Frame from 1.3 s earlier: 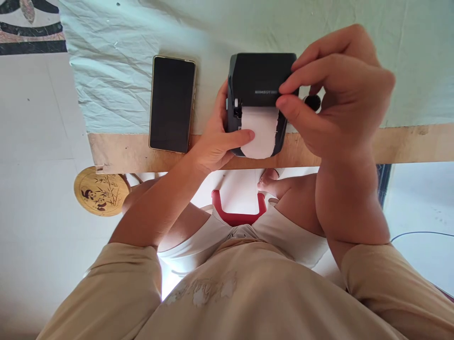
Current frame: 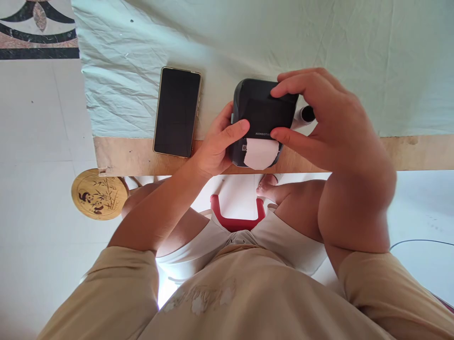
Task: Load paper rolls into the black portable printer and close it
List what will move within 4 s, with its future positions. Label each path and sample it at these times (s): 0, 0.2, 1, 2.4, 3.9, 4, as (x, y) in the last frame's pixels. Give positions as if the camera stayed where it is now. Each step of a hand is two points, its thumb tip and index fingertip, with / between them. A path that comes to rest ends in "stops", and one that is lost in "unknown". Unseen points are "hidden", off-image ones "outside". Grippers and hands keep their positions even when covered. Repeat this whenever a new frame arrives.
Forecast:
thick white paper roll with small core: (260, 152) (263, 151) (257, 144) (382, 69) (334, 95) (334, 95)
thin white paper roll with wide black core: (304, 116) (304, 116) (304, 116) (304, 116) hidden (316, 110)
left hand: (250, 115)/(256, 105) (237, 103)/(260, 106) (227, 98)/(259, 103) (242, 105)/(260, 112) stops
right hand: (281, 134)/(271, 95) (281, 131)/(272, 94) (276, 125)/(284, 87) (375, 78)/(377, 68) unknown

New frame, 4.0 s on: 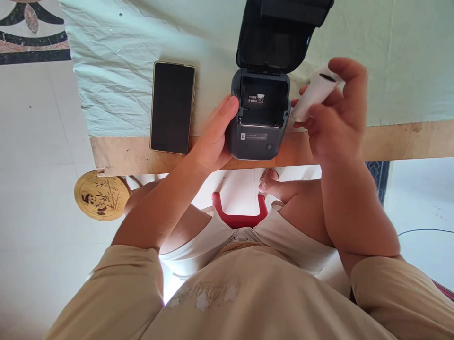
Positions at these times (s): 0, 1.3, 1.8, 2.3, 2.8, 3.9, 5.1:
thin white paper roll with wide black core: (314, 96) (253, 115) (266, 126) (251, 155) (252, 153) (253, 152) (257, 148)
left hand: (236, 97)/(255, 102) (252, 122)/(249, 101) (261, 142)/(249, 87) (247, 118)/(250, 97) (249, 116)/(249, 104) (249, 113)/(250, 106) (221, 96)/(253, 103)
right hand: (312, 112)/(329, 66) (252, 150)/(255, 140) (315, 97)/(334, 35) (267, 130)/(281, 72) (266, 132)/(282, 75) (270, 130)/(281, 77) (268, 127)/(282, 69)

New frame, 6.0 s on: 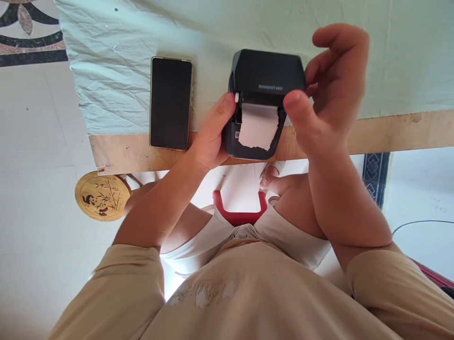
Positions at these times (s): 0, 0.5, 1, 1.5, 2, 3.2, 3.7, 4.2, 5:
black portable printer: (260, 108) (257, 115) (256, 119) (259, 114) (259, 114) (261, 114) (255, 117) (257, 113) (264, 116)
thick white paper roll with small core: (342, 62) (342, 62) (342, 62) (342, 62) (342, 62) (339, 67) (272, 103) (258, 111) (266, 120)
thin white paper roll with wide black core: (259, 121) (260, 108) (273, 107) (330, 82) (303, 90) stops
left hand: (230, 91)/(257, 95) (238, 97)/(257, 100) (243, 100)/(257, 102) (240, 95)/(259, 101) (237, 97)/(256, 102) (243, 95)/(260, 99) (244, 98)/(260, 101) (249, 110)/(248, 95) (261, 143)/(246, 72)
right hand: (289, 102)/(312, 42) (279, 95)/(278, 93) (287, 124)/(288, 96) (304, 90)/(314, 86) (291, 111)/(298, 79) (312, 97)/(367, 10) (275, 113)/(269, 106) (262, 132)/(256, 135) (306, 87)/(300, 84)

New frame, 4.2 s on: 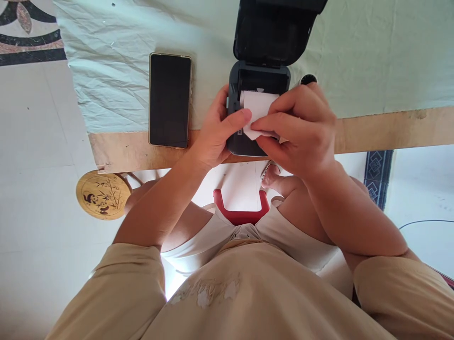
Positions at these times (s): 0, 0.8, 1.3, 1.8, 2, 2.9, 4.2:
thick white paper roll with small core: (260, 107) (268, 116) (262, 131) (257, 141) (252, 146) (257, 143) (265, 110)
left hand: (250, 106)/(249, 91) (262, 141)/(247, 67) (263, 136)/(240, 64) (246, 109)/(246, 66) (242, 97)/(257, 79) (228, 88)/(254, 92) (237, 91)/(257, 95)
right hand: (263, 129)/(257, 133) (309, 81)/(303, 79) (281, 114)/(281, 113) (278, 120)/(272, 112) (272, 128)/(289, 69) (286, 120)/(288, 76) (307, 94)/(319, 77)

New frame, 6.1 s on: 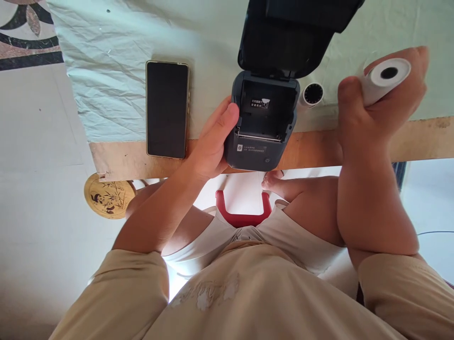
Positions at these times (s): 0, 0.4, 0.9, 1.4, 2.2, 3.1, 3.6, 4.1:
thick white paper roll with small core: (379, 81) (356, 70) (356, 77) stops
thin white paper roll with wide black core: (310, 96) (310, 96) (310, 96) (313, 86) (277, 106) (265, 122) (260, 130) (255, 157)
left hand: (234, 99)/(256, 106) (231, 97)/(257, 103) (236, 96)/(266, 104) (219, 98)/(256, 103) (247, 104)/(265, 99) (258, 140)/(250, 90) (258, 142)/(244, 94) (249, 127)/(250, 95)
right hand: (343, 86)/(361, 89) (331, 95)/(367, 34) (337, 120)/(370, 53) (305, 106)/(336, 52) (286, 121)/(282, 111) (326, 91)/(390, 1) (282, 131)/(288, 83) (280, 143)/(296, 65)

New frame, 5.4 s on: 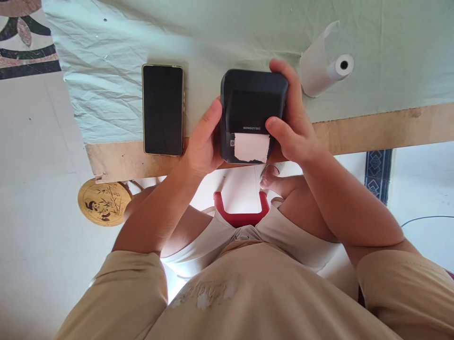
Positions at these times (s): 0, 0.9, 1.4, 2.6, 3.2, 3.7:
thin white paper roll with wide black core: (251, 146) (250, 144) (247, 140) (264, 114) (322, 95) (300, 94)
left hand: (220, 97)/(250, 99) (220, 99)/(237, 101) (217, 97)/(248, 90) (244, 115)/(250, 98) (236, 102)/(248, 93) (238, 105)/(247, 96)
right hand: (272, 126)/(274, 65) (262, 138)/(279, 55) (262, 126)/(277, 56) (270, 127)/(264, 106) (300, 97)/(308, 104) (288, 107)/(293, 80)

